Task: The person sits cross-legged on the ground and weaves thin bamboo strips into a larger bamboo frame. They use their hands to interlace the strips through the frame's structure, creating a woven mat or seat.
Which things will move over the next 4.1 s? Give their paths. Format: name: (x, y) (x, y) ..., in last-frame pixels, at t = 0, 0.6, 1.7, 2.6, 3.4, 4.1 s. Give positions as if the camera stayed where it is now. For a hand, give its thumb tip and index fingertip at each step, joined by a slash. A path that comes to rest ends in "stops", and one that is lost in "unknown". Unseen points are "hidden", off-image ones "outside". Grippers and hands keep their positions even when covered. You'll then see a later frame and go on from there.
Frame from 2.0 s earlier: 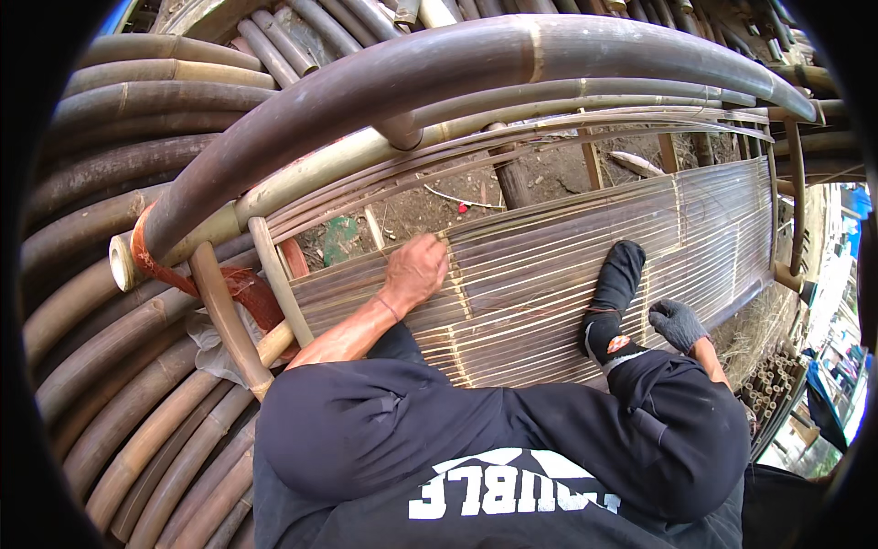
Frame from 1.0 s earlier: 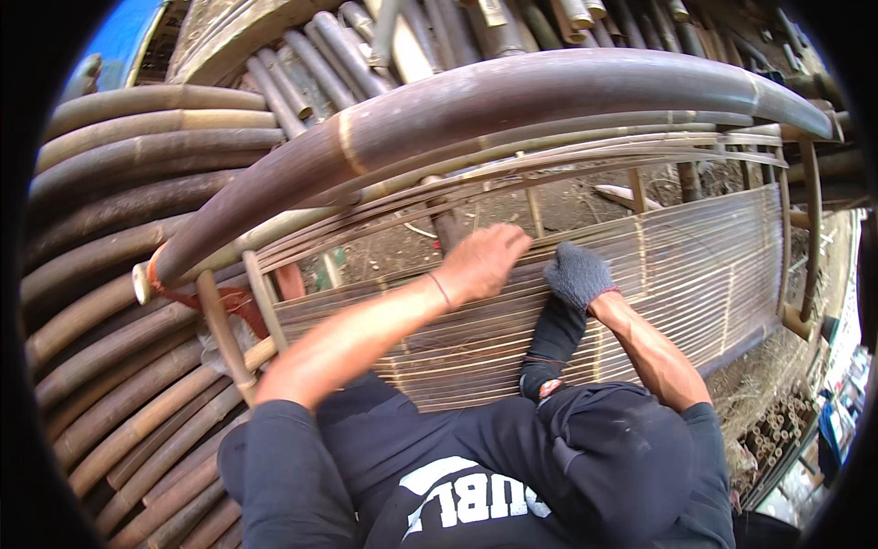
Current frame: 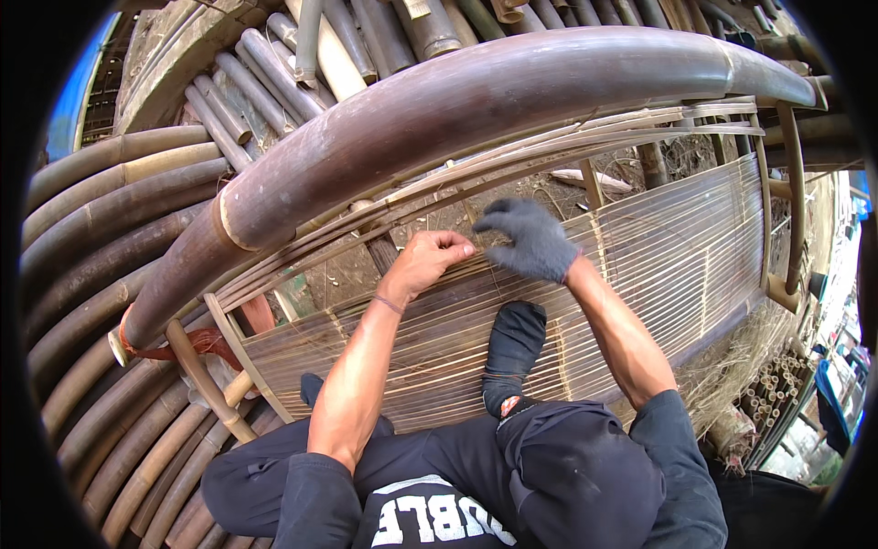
thin reddish binding cord: (486, 255) hidden (494, 269) (511, 268) (600, 241) (562, 272)
left hand: (470, 249)/(468, 253) (470, 248)/(466, 241) (479, 253)/(475, 260) (479, 258)/(474, 257) (573, 223)/(572, 198) (541, 207)/(546, 199)
right hand: (492, 241)/(487, 224) (728, 431)/(731, 431) (509, 288)/(516, 288) (533, 278)/(544, 292) (640, 233)/(642, 215) (683, 181)/(682, 183)

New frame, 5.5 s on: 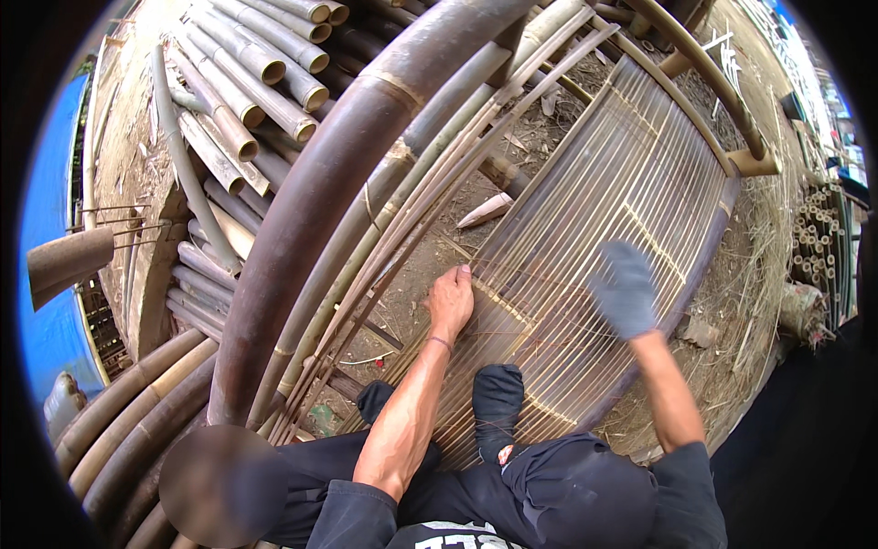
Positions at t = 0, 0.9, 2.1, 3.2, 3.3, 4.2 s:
thin reddish binding cord: (514, 305) (490, 259) hidden hidden hidden hidden
left hand: (464, 265)/(465, 274) (468, 263)/(474, 270) (474, 42)/(418, 4) (521, 69)/(533, 13) (568, 85)/(581, 46) (615, 100)/(608, 108)
right hand: (605, 277)/(618, 249) (512, 232)/(523, 248) (697, 315)/(707, 296) (662, 163)/(665, 157) (658, 163)/(663, 160) (632, 95)/(597, 61)

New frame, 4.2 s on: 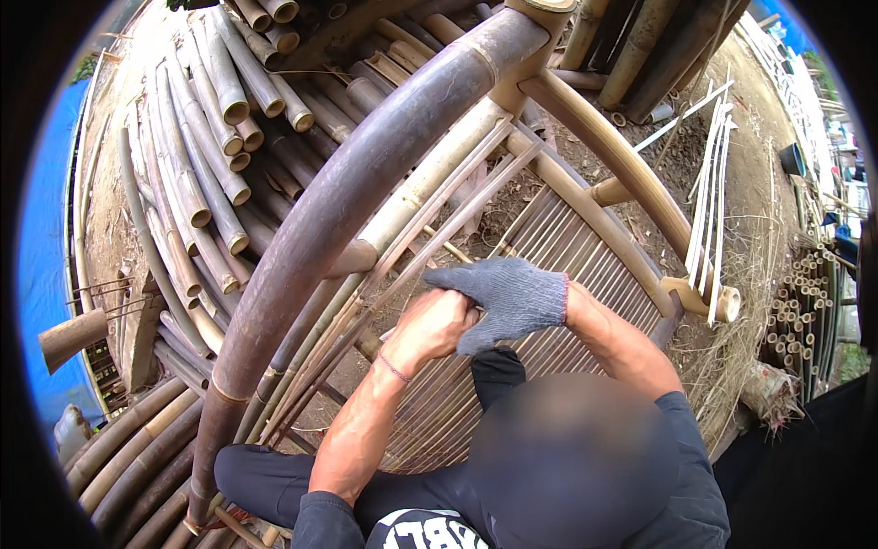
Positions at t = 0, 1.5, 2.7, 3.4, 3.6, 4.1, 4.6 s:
thin reddish binding cord: hidden (507, 278) (495, 288) (486, 304) (509, 281) hidden hidden
left hand: (473, 306)/(473, 304) (473, 277)/(468, 276) (473, 281)/(475, 283) (473, 281)/(473, 285) (474, 283)/(474, 287) (468, 292)/(461, 285) (257, 495)/(261, 487)
right hand: (467, 332)/(444, 275) (566, 282)/(557, 283) (521, 286)/(530, 295) (500, 319)/(506, 329) (535, 291)/(544, 305) (536, 299)/(546, 306) (407, 492)/(417, 485)

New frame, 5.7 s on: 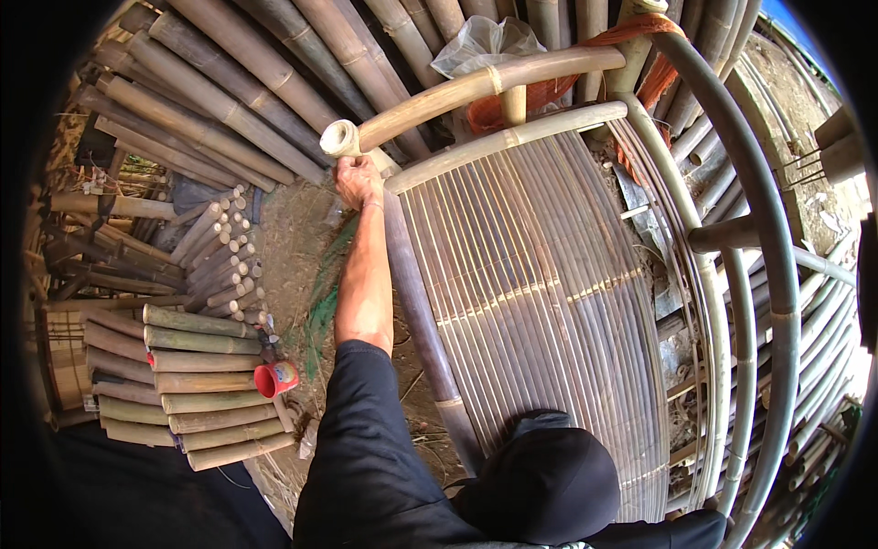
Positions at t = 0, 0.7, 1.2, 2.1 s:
left hand: (368, 158)/(360, 164) (362, 161)/(361, 166) (371, 160)/(352, 171) (350, 148)/(347, 146)
right hand: (629, 448)/(630, 448) (631, 437)/(634, 435) (632, 430)/(637, 423) (648, 433)/(655, 420)

